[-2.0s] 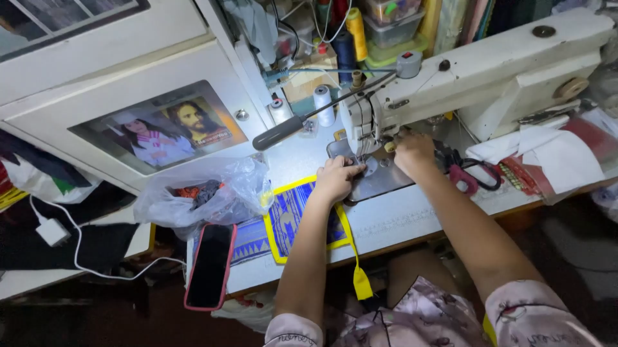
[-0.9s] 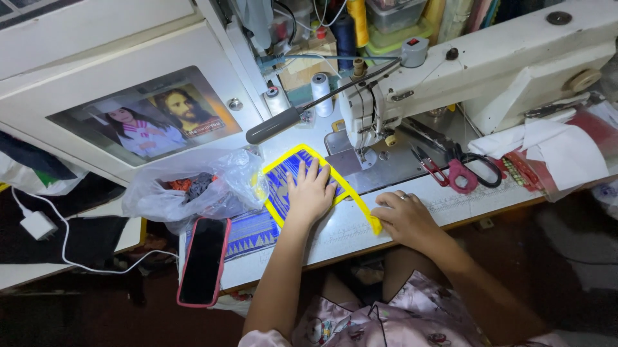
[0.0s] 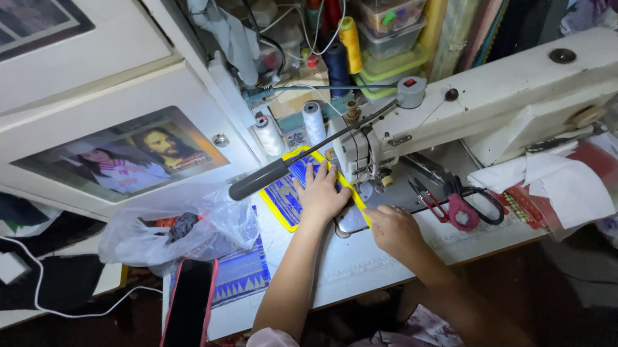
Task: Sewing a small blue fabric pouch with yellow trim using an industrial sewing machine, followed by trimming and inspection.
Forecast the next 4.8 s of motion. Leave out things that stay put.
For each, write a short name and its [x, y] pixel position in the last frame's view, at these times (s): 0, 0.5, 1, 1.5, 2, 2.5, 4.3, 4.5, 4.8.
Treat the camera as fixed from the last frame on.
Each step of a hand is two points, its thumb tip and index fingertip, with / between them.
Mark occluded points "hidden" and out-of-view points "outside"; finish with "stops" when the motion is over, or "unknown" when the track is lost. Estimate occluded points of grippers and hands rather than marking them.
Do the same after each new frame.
left hand: [348, 189]/[334, 167] [346, 185]/[329, 162] [351, 198]/[344, 180] [361, 206]/[344, 178] [351, 204]/[343, 177] [343, 193]/[348, 176] [362, 203]/[350, 173] stops
right hand: [374, 221]/[366, 215] [375, 214]/[367, 208] [370, 209]/[366, 199] [374, 214]/[367, 204] [377, 218]/[365, 210] [374, 226]/[364, 212] unknown

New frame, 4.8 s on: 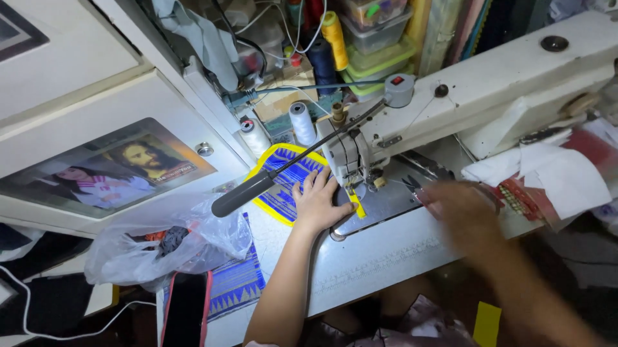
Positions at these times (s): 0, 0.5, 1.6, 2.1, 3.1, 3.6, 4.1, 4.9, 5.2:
blue fabric pouch with yellow trim: [289, 184] [290, 184] [288, 186] [288, 186] [280, 201] [274, 205] [273, 217] stops
left hand: [355, 206]/[342, 174] [357, 205]/[343, 174] [336, 191]/[335, 172] [329, 187]/[325, 171] [346, 198]/[339, 191] [323, 201]/[319, 204] [331, 212]/[330, 212] [327, 218]/[332, 204] [335, 220]/[332, 209]
right hand: [440, 208]/[426, 187] [379, 224]/[364, 213] [377, 220]/[360, 207] [372, 216]/[360, 205] [377, 217]/[368, 210] [382, 213]/[376, 208] [508, 149]/[508, 147] outside outside

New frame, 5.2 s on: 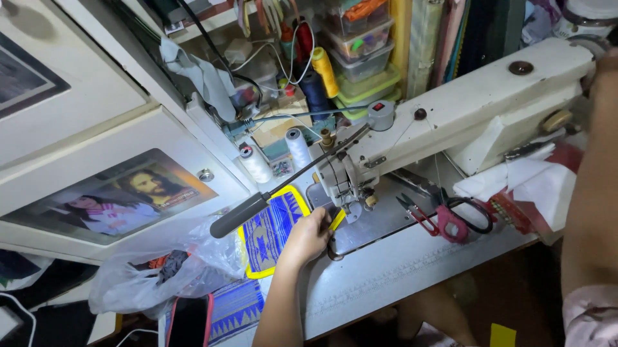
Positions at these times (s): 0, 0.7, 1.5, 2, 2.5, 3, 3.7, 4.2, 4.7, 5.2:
blue fabric pouch with yellow trim: [276, 231] [277, 225] [281, 221] [278, 222] [287, 225] [292, 231] stops
red thread snips: [417, 215] [409, 199] [385, 210] [368, 218] [393, 234] [397, 256] [381, 253] [381, 255] [380, 252] [380, 250]
left hand: [333, 233]/[331, 223] [319, 249]/[321, 244] [314, 247]/[319, 241] [328, 249]/[331, 236] [353, 225]/[351, 213] [351, 221]/[352, 212] [358, 223]/[359, 213] stops
right hand: [614, 48]/[596, 54] [404, 217]/[403, 205] [346, 230]/[347, 223] [355, 227]/[356, 216] [385, 234]/[382, 225] [391, 259]/[391, 242] [379, 257]/[374, 245] [384, 259]/[375, 248] [384, 257]/[377, 246] [380, 255]/[376, 243]

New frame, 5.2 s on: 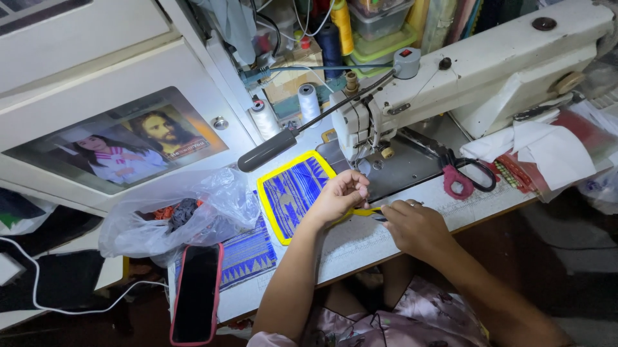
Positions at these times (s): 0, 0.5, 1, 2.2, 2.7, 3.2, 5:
red thread snips: [385, 217] [377, 225] [384, 221] [337, 251] [331, 257] [350, 224] [387, 214]
left hand: [367, 192]/[370, 182] [368, 193]/[371, 184] [363, 195]/[366, 186] [310, 268]/[310, 260] [307, 268]/[304, 262] [306, 264]/[298, 259] unknown
right hand: [386, 222]/[382, 210] [378, 229]/[377, 224] [375, 242]/[374, 212] [336, 255]/[328, 242] [334, 262]/[325, 251] [354, 235]/[350, 226] outside

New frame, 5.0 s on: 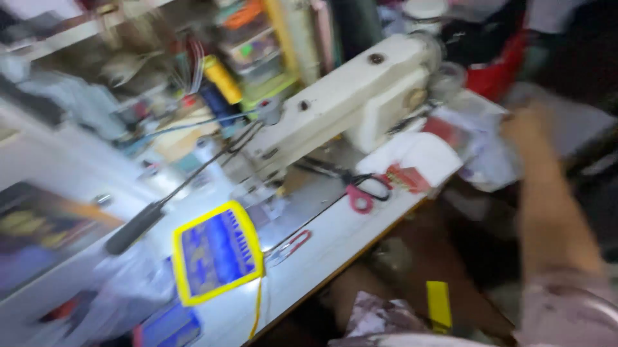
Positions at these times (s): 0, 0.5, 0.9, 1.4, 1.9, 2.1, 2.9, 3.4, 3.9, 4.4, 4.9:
blue fabric pouch with yellow trim: [218, 254] [218, 254] [242, 266] [236, 255] [237, 322] [260, 311] [270, 307] [271, 314] stops
red thread snips: [289, 248] [289, 248] [289, 248] [309, 236] [323, 227] [329, 216] [345, 213] stops
right hand: [505, 119]/[508, 112] [298, 270]/[277, 270] [258, 273]/[255, 273] [230, 265]/[222, 251] [333, 235]/[322, 230] [327, 225]/[319, 218] [218, 234]/[214, 227] [214, 228]/[212, 223] [220, 226]/[214, 227] [218, 228]/[209, 228] [227, 230]/[224, 233]

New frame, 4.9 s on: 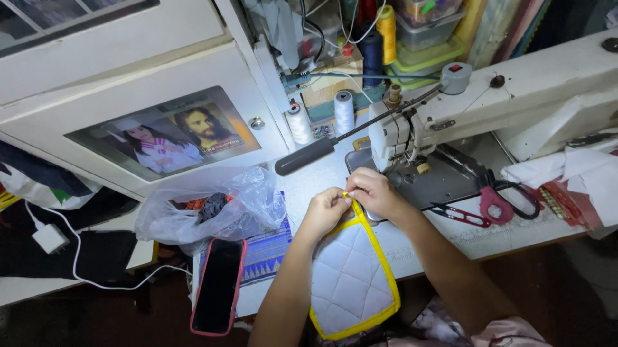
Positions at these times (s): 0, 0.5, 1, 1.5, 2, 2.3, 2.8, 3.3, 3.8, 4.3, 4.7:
blue fabric pouch with yellow trim: [352, 278] [354, 275] [355, 274] [355, 276] [348, 283] [345, 288] [345, 274] [392, 276] [353, 245] [367, 261] [364, 264]
left hand: [352, 201]/[352, 200] [348, 198]/[354, 198] [356, 202]/[356, 196] [356, 206]/[355, 196] [393, 264]/[371, 231] [377, 259]/[374, 259] [383, 307]/[384, 255] [404, 330]/[414, 283] [386, 222]/[392, 197] [391, 216]/[386, 220] [388, 222]/[386, 224]
right hand: [349, 190]/[347, 192] [361, 201]/[358, 205] [369, 214]/[369, 216] [375, 220]/[370, 223] [391, 227]/[371, 229] [386, 236]/[385, 236] [409, 247]/[401, 246] [455, 293]/[447, 285] [399, 214]/[400, 211] [394, 223]/[392, 210] [388, 199]/[380, 189]

